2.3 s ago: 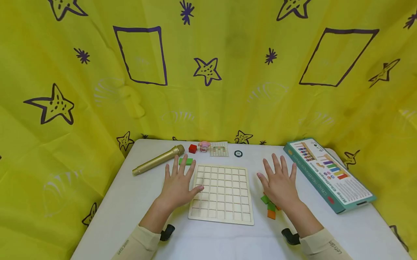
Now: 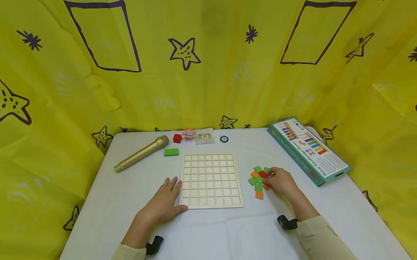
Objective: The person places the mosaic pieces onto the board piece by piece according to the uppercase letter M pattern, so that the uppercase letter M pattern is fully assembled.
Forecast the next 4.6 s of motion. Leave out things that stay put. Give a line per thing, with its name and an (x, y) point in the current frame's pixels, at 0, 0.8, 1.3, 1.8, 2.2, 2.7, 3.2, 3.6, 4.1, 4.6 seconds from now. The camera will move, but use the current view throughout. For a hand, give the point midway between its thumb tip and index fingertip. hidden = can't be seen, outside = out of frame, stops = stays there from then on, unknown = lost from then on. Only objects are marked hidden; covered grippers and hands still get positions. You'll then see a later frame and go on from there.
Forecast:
red quarter-circle mosaic piece: (270, 176) (264, 173) (241, 164) (225, 161) (211, 164) (198, 168) (194, 171) stops
right hand: (269, 180) (266, 177) (245, 163) (225, 160) (214, 162) (201, 166) (197, 170) stops

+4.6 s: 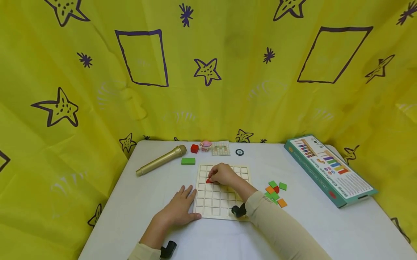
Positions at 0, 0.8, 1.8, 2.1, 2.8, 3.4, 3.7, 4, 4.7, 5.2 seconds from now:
green square mosaic piece: (283, 186) (283, 186) hidden hidden (283, 185) (283, 184) (283, 185) (283, 184) (271, 176) (257, 171)
right hand: (213, 180) (234, 174) (267, 177) (276, 180) (285, 186) (286, 187) (287, 186) (286, 186) (275, 177) (260, 171)

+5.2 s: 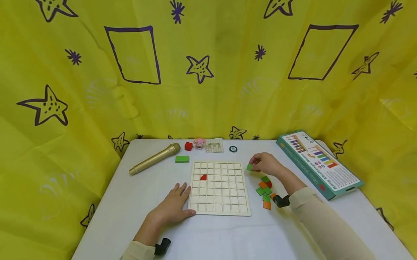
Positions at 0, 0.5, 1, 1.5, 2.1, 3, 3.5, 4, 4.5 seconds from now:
green square mosaic piece: (250, 167) (236, 166) (226, 168) (218, 172) (213, 176) stops
right hand: (253, 167) (240, 166) (230, 168) (221, 171) (216, 175) (214, 177) (213, 178) (214, 177) (220, 174)

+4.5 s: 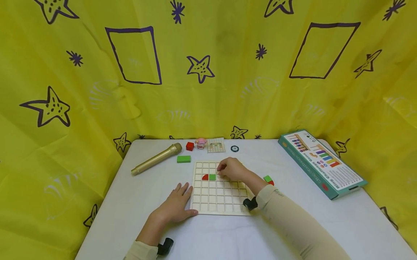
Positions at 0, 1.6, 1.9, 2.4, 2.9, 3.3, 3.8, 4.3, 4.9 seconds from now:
right hand: (221, 174) (256, 177) (262, 180) (268, 183) (276, 189) (281, 194) (281, 198) (281, 197) (280, 192)

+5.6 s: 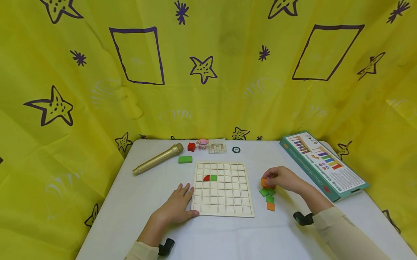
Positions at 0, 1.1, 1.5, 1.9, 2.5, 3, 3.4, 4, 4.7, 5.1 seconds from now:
orange square mosaic piece: (265, 182) (246, 175) (238, 175) (232, 175) (224, 177) stops
right hand: (267, 182) (250, 174) (242, 174) (235, 174) (227, 176) (225, 177) (225, 178) (225, 178) (232, 174) (242, 172)

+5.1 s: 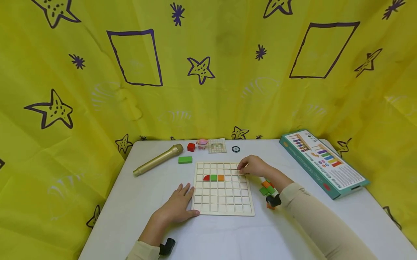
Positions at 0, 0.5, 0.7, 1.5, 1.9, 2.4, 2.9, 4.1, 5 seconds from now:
green square mosaic piece: (269, 179) (269, 179) (269, 179) (268, 178) (269, 179) (270, 179) (270, 178) (258, 171) (243, 171)
right hand: (242, 171) (255, 172) (260, 173) (271, 177) (273, 180) (273, 180) (274, 180) (261, 170) (247, 170)

